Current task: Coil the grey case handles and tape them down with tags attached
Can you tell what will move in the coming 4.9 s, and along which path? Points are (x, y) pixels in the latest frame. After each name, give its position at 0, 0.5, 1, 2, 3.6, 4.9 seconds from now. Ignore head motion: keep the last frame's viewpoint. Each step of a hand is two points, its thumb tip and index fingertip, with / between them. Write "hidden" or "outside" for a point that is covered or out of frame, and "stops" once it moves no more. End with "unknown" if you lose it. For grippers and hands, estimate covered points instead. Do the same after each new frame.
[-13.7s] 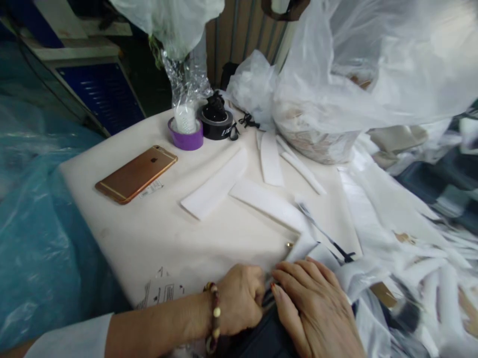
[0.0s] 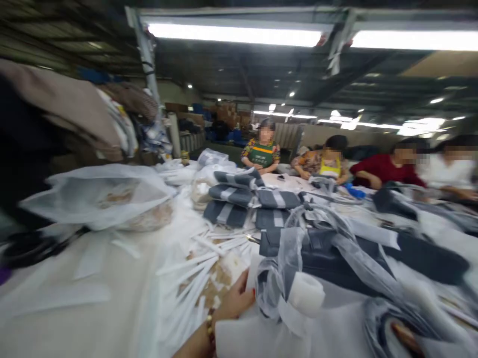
grey handbag with wrapped handles: (329, 303) (195, 329) (87, 351) (76, 345) (85, 348) (92, 344)

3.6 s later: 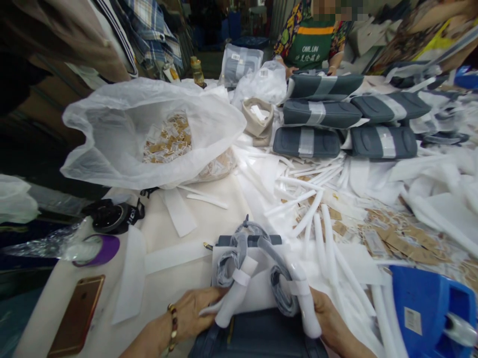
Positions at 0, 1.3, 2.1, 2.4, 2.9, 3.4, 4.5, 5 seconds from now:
right hand: (289, 305)/(283, 304) (296, 315)/(295, 322) (309, 334)/(301, 348) (317, 342)/(300, 353) outside/(292, 332) (290, 325)/(297, 327) (284, 303)/(296, 311) (284, 303)/(292, 301)

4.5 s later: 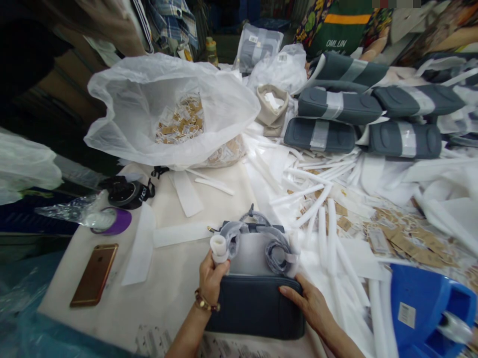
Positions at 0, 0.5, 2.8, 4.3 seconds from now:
grey handbag with wrapped handles: (255, 278) (257, 278) (243, 300) (244, 275)
left hand: (228, 259)/(228, 252) (228, 245)/(208, 232) unknown
right hand: (283, 285)/(293, 293) (283, 285)/(291, 284) (273, 301)/(281, 301) (356, 352)/(351, 338)

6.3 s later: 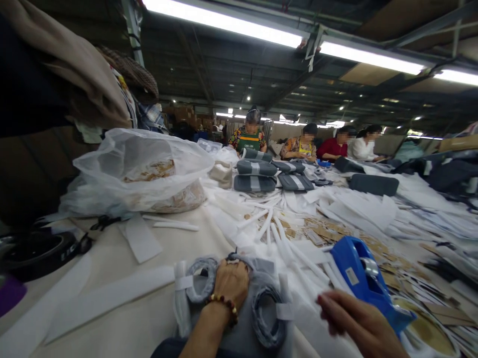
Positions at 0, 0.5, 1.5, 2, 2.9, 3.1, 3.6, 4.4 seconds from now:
grey handbag with wrapped handles: (232, 323) (233, 302) (237, 280) (243, 287) (231, 313) (232, 313) (245, 286) (228, 317)
small piece of clear tape: hidden hidden hidden hidden (241, 261) (242, 266) (245, 263) (224, 266)
left hand: (243, 269)/(246, 269) (241, 269)/(247, 280) unknown
right hand: (307, 281)/(302, 291) (243, 252)/(246, 250) (249, 263)/(245, 258) (236, 265)/(233, 259) (248, 268)/(236, 254) (247, 269)/(237, 249) (246, 268)/(235, 247) (227, 282)/(229, 262)

